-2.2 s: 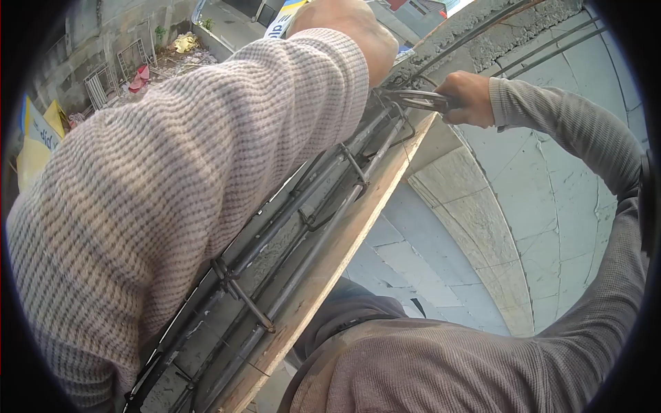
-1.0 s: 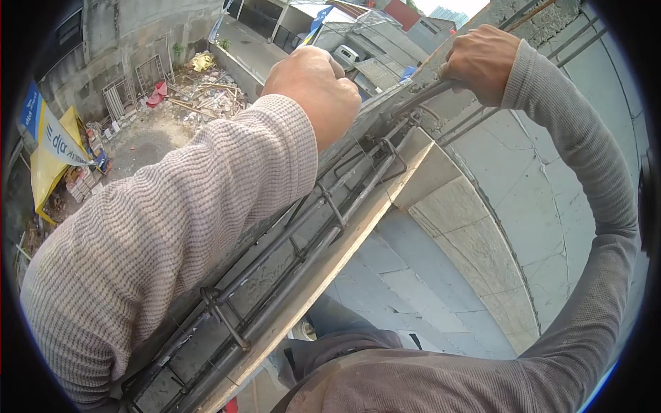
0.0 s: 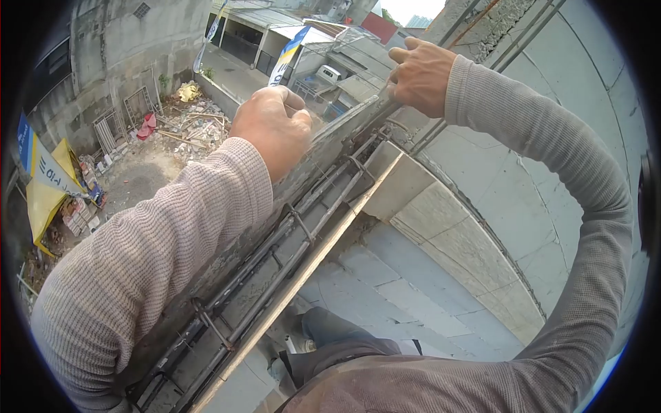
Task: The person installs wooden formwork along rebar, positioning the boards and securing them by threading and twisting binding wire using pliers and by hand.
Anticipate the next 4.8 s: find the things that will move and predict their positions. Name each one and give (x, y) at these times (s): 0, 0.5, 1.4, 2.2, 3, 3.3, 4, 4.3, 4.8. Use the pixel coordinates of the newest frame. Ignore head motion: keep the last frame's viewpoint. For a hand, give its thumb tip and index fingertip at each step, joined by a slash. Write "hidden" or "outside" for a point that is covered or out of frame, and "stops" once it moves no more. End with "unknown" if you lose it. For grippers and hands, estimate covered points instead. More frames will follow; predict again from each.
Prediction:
metal pincer pliers: (384, 114) (375, 101) (433, 216) (440, 177) (408, 224) (396, 235) (447, 145) (395, 127) (371, 121)
left hand: (303, 116)/(295, 114) (303, 116)/(298, 112) (328, 136)/(337, 124) (398, 210)/(389, 187) (342, 161)/(339, 166) (341, 163)/(337, 161) (432, 257)/(427, 255) (347, 281)/(356, 276) (332, 298)/(341, 292)
right hand: (413, 91)/(417, 91) (394, 93)/(364, 87) (436, 241)/(415, 255) (440, 198)/(423, 201) (416, 239)/(406, 245) (407, 249)/(395, 253) (454, 170)/(450, 159) (434, 106)/(431, 99) (389, 97)/(404, 95)

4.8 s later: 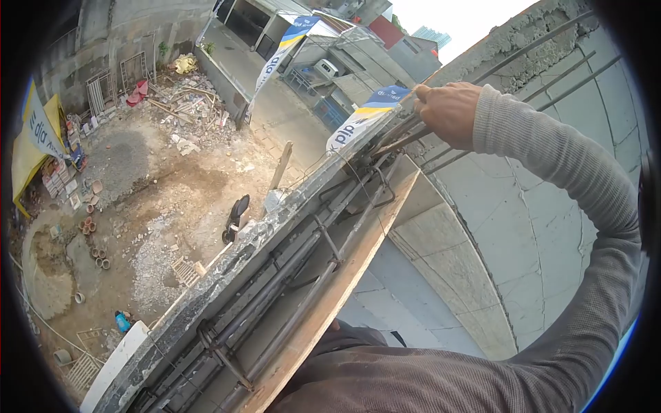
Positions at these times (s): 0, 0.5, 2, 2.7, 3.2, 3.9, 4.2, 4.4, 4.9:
metal pincer pliers: (405, 134) (400, 136) (411, 149) (412, 150) (443, 232) (462, 247) (433, 150) (415, 137) (407, 140)
left hand: (332, 312)/(339, 305) (333, 311)/(342, 307) (332, 314)/(339, 307) (345, 323)/(352, 316) (456, 219)/(469, 196) (489, 267)/(498, 218) (448, 271)/(437, 235) (433, 288)/(427, 260) (428, 287)/(423, 260)
right hand: (431, 115)/(443, 115) (439, 115)/(429, 113) (447, 136)/(456, 126) (451, 141)/(447, 129) (486, 217)/(491, 190) (491, 279)/(489, 275) (475, 143)/(483, 141) (455, 128)/(461, 129) (452, 137)/(447, 135)

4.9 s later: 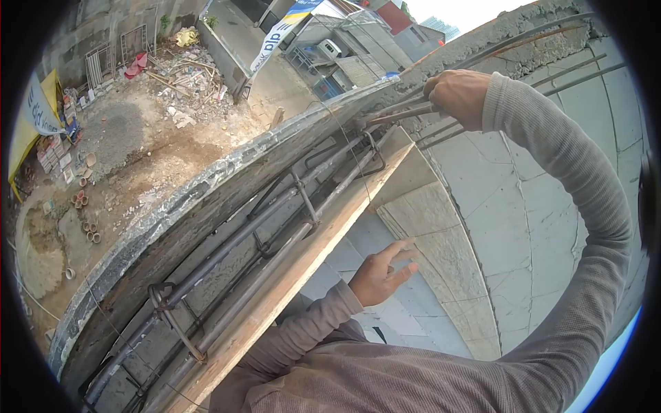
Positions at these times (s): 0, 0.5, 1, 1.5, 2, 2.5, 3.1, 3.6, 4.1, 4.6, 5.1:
metal pincer pliers: (403, 109) (402, 114) (401, 114) (397, 112) (385, 112) stops
left hand: (416, 268)/(411, 239) (413, 262)/(406, 236) (403, 244)/(397, 222) (451, 170)/(403, 136) (391, 95)/(413, 104) (387, 95)/(411, 107) (386, 93)/(415, 107) (386, 98)/(406, 107) (388, 90)/(407, 107) (387, 89)/(409, 113) (387, 90)/(410, 115)
right hand: (451, 110)/(446, 108) (444, 118)/(435, 111) (432, 116)/(429, 114) (438, 107)/(432, 104) (450, 92)/(426, 94) (440, 106)/(412, 96) (452, 102)/(435, 97) (437, 96)/(431, 97) (425, 103)/(415, 100) (435, 101)/(428, 100) (434, 104)/(416, 99)

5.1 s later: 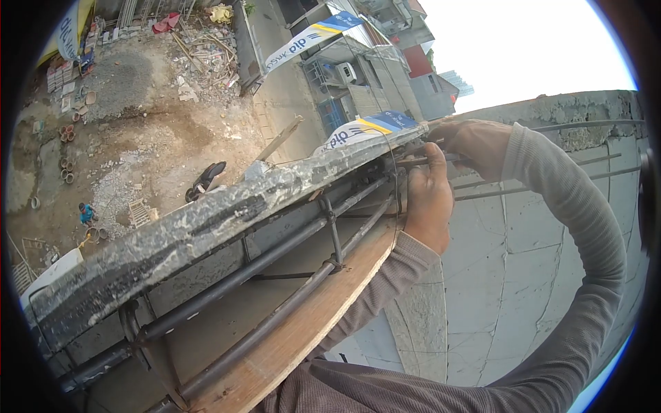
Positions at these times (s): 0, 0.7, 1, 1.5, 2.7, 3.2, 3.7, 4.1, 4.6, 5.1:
metal pincer pliers: (416, 156) (415, 156) (418, 159) (422, 177) (427, 169) (425, 158) (432, 168) (424, 191) (421, 206) (421, 201)
left hand: (431, 140)/(441, 171) (430, 143)/(439, 174) (437, 140)/(443, 175) (455, 164)/(453, 189) (453, 169)/(460, 187) (454, 176)/(446, 172) (458, 216)/(462, 216) (441, 235)/(454, 236) (428, 258)/(434, 253) (449, 211)/(448, 235)
right hand: (463, 167)/(446, 156) (451, 164)/(444, 149) (466, 163)/(465, 153) (462, 203)/(462, 203) (461, 189)/(468, 190) (455, 153)/(466, 156) (470, 196)/(478, 188) (446, 227)/(452, 224) (421, 243)/(435, 246) (426, 245)/(419, 241)

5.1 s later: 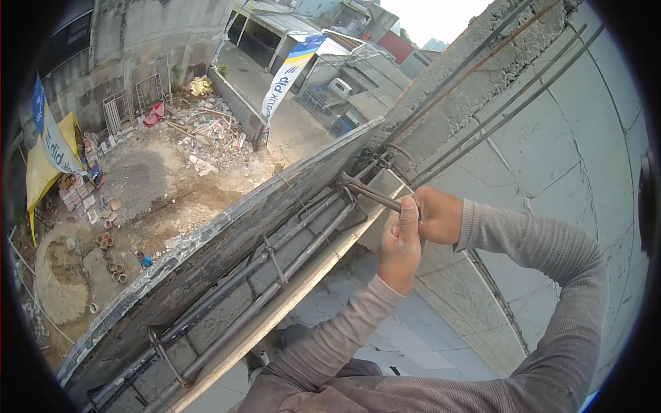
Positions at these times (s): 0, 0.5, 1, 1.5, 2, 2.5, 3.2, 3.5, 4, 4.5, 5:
metal pincer pliers: (380, 196) (457, 215) (373, 342) (318, 355) (317, 350) (332, 344) (318, 351) (315, 348) (320, 341) hidden hidden
left hand: (402, 196)/(422, 217) (474, 244)/(468, 247) (381, 332)/(380, 343) (331, 349)/(337, 353) (323, 342)/(335, 349) (341, 336)/(351, 345) (329, 345)/(340, 350) (326, 343)/(337, 347) (334, 342)/(341, 344) (306, 330)/(311, 326) (296, 330)/(288, 311)
right hand: (406, 234)/(402, 232) (461, 248)/(469, 256) (436, 258)/(434, 251) (350, 183)/(345, 181) (370, 197)/(358, 197) (359, 178)/(338, 175) (347, 180)/(337, 173) (390, 199)/(379, 189) (396, 214)/(394, 190) (449, 265)/(464, 229) (424, 209)/(437, 170)

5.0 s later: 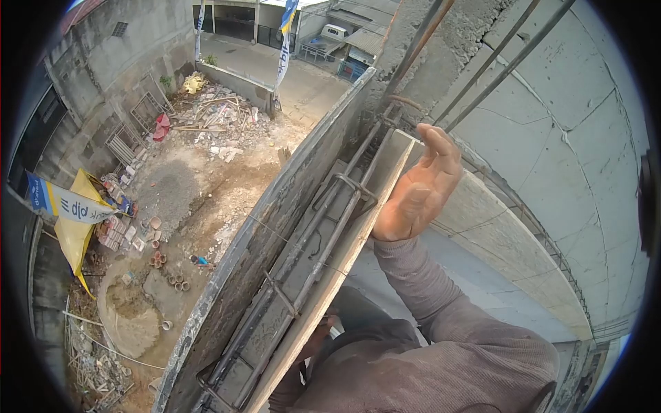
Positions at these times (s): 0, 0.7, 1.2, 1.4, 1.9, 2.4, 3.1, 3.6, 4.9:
metal pincer pliers: hidden hidden hidden (346, 327) (375, 342) (401, 283) (418, 261) (479, 268) (351, 293)
left hand: (337, 324)/(326, 305) (331, 326)/(321, 301) (332, 320)/(333, 313) (357, 327)/(355, 319) (397, 344)/(403, 338) (400, 302)/(419, 278) (345, 181)/(342, 173) (488, 199)/(482, 178) (331, 387)/(327, 382)
right hand: (439, 207)/(452, 137) (340, 191)/(355, 180) (330, 181)/(342, 172) (369, 156)/(384, 151) (386, 363)/(361, 346) (405, 310)/(390, 318) (421, 280)/(411, 289) (483, 296)/(459, 296) (356, 298)/(363, 297)

